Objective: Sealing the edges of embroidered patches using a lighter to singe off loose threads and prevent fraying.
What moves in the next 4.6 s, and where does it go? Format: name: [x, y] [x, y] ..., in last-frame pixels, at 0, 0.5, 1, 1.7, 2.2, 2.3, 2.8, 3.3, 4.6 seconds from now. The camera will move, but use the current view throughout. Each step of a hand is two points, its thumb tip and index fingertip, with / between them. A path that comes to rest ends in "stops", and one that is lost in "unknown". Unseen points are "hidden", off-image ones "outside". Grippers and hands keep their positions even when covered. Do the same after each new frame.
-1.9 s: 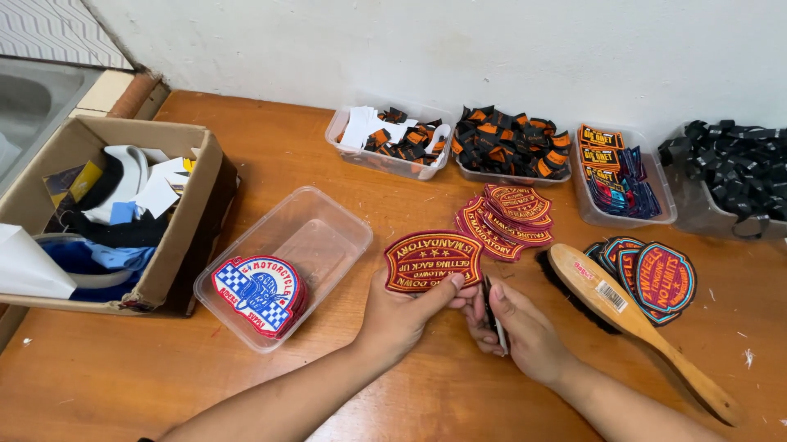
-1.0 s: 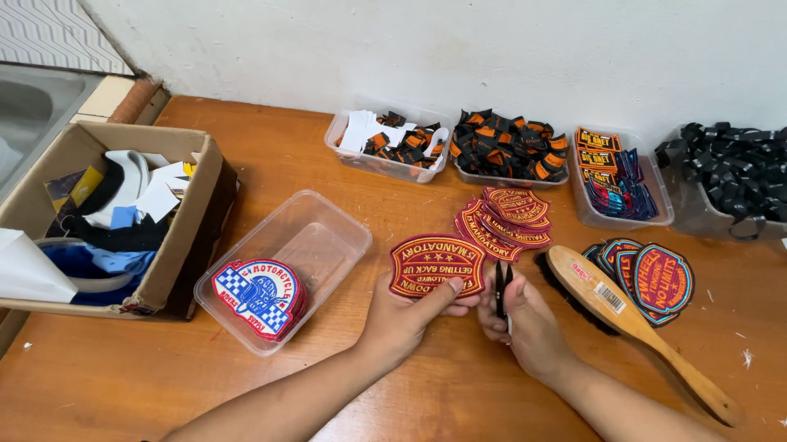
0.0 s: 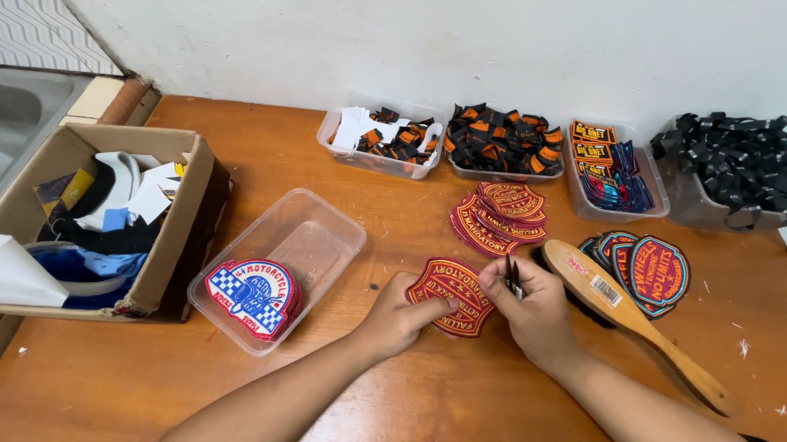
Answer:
red and gold embroidered patch: [451, 297] [444, 294] [438, 302] [460, 294] [445, 289] [443, 291] [446, 296] [455, 303] [440, 280]
black thread snips: [513, 280] [506, 293] [499, 313] [515, 296] [521, 290] [528, 284] [525, 289] [522, 280] [475, 374]
left hand: [456, 304]/[469, 302] [443, 274]/[453, 294] [419, 258]/[435, 299] [406, 276]/[456, 270] [436, 294]/[450, 271] [435, 302]/[462, 266] [435, 317]/[480, 296] [451, 288]/[490, 304] [401, 251]/[462, 265]
right hand: [481, 277]/[484, 286] [483, 289]/[483, 306] [473, 308]/[483, 323] [477, 302]/[474, 289] [496, 294]/[497, 293] [509, 286]/[502, 290] [482, 299]/[504, 279] [499, 270]/[497, 295] [444, 356]/[430, 347]

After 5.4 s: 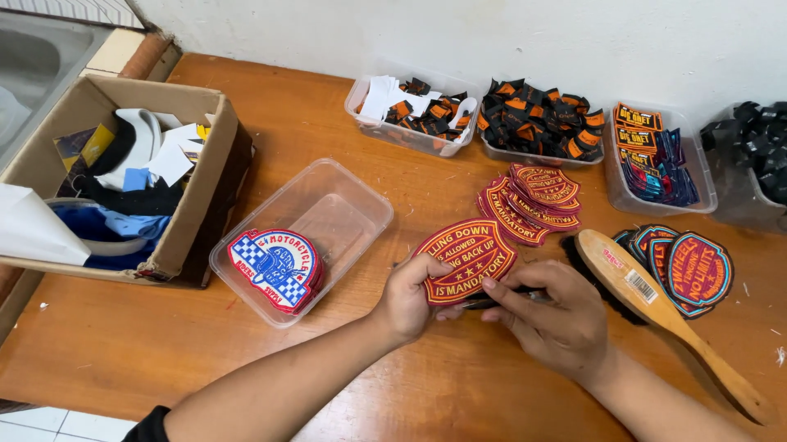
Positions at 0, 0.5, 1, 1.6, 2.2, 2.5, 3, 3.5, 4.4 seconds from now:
black thread snips: [504, 298] [503, 298] [503, 299] [500, 303] [491, 305] [490, 306] [488, 306] [487, 308] [505, 292]
left hand: [446, 267]/[467, 265] [447, 268]/[470, 266] [446, 269]/[471, 268] [447, 270]/[468, 265] [450, 271]/[460, 272] [454, 274]/[458, 279] [451, 269]/[459, 267] [454, 271]/[461, 276] [451, 260]/[477, 262]
right hand: [484, 308]/[488, 283] [483, 306]/[484, 287] [486, 301]/[483, 290] [483, 310]/[485, 290] [474, 311]/[478, 297] [475, 311]/[475, 300] [472, 312]/[474, 297] [473, 313]/[475, 299] [492, 298]/[505, 271]

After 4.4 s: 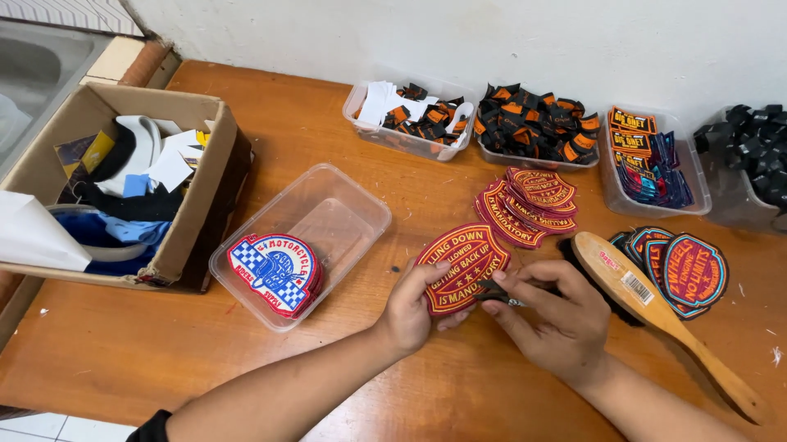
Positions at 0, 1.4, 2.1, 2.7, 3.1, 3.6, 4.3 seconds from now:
red and gold embroidered patch: [461, 269] [467, 261] [463, 252] stops
left hand: [448, 263]/[474, 265] [448, 249]/[483, 261] [456, 257]/[465, 297] [463, 260]/[492, 267] [463, 260]/[480, 285] [463, 261]/[482, 282] [459, 258]/[460, 293]
right hand: [489, 300]/[501, 273] [480, 306]/[491, 283] [488, 303]/[497, 283] [494, 298]/[498, 284] [487, 305]/[494, 288] [487, 303]/[497, 293] [490, 305]/[502, 287]

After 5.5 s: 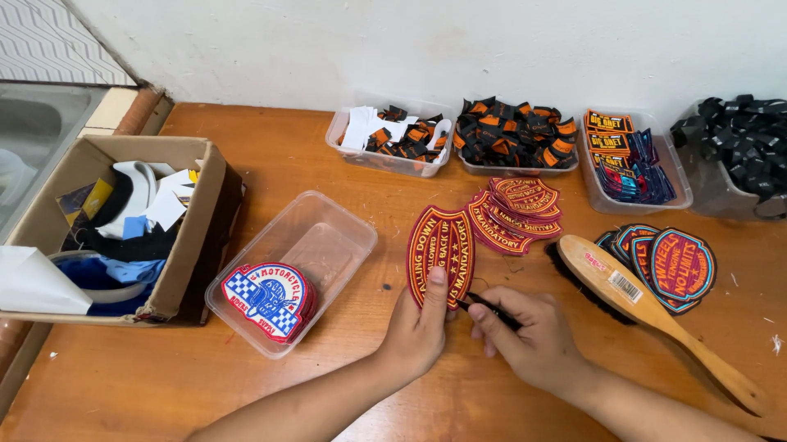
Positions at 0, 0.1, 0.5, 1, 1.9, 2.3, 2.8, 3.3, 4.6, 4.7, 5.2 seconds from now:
red and gold embroidered patch: [440, 259] [440, 259] [446, 261] [449, 260] [450, 266] [444, 266] [451, 265] [456, 265] [447, 282] [447, 279] [451, 276]
left hand: [438, 270]/[452, 304] [439, 270]/[453, 301] [441, 270]/[457, 299] [443, 268]/[467, 288] [443, 270]/[469, 288] [437, 269]/[449, 307] [445, 270]/[468, 294] [451, 274]/[449, 311] [439, 279]/[452, 313] stops

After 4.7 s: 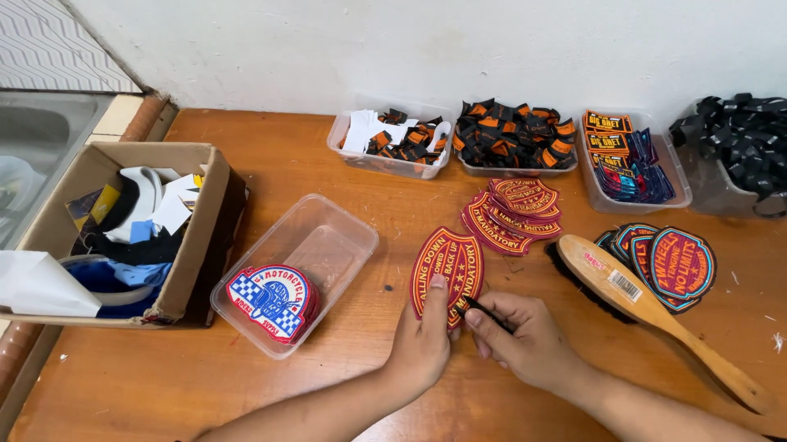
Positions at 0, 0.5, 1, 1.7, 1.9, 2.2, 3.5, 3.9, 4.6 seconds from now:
black thread snips: [484, 314] [489, 316] [488, 319] [484, 325] [483, 327] [482, 328] stops
left hand: [436, 278]/[453, 313] [441, 275]/[455, 309] [442, 276]/[467, 291] [435, 280]/[464, 291] [434, 281]/[455, 306] [433, 283]/[450, 311] [429, 287]/[458, 295] [432, 286]/[458, 302] [434, 288]/[452, 313]
right hand: [469, 315]/[472, 335] [469, 318]/[475, 339] [469, 321]/[486, 351] [466, 327]/[480, 355] [465, 328]/[474, 352] [466, 331]/[466, 348] [465, 334]/[474, 358] [465, 333]/[475, 360] [466, 335]/[461, 351]

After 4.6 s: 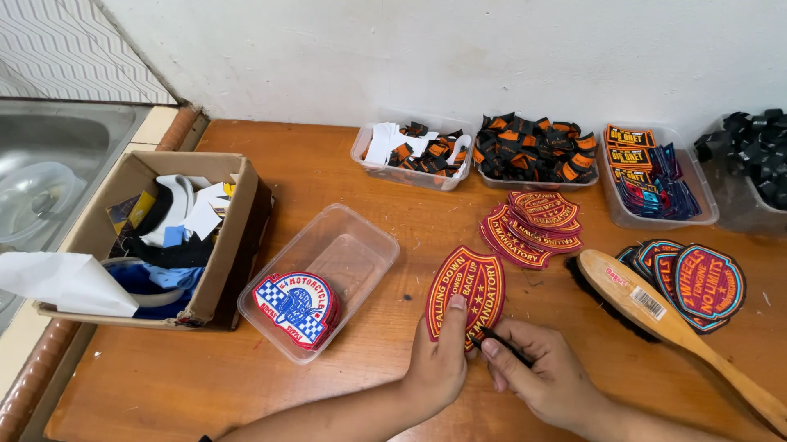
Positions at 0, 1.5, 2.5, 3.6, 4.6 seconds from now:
red and gold embroidered patch: [465, 300] [461, 298] [462, 292] [450, 284] [449, 286]
black thread snips: [503, 345] [501, 342] [504, 341] [501, 326] [499, 324]
left hand: [454, 298]/[472, 323] [454, 295]/[474, 316] [456, 297]/[483, 302] [451, 314]/[473, 335] [455, 312]/[475, 332]
right hand: [486, 346]/[480, 362] [485, 342]/[479, 357] [486, 340]/[497, 367] [493, 333]/[497, 321] [490, 332]/[497, 325]

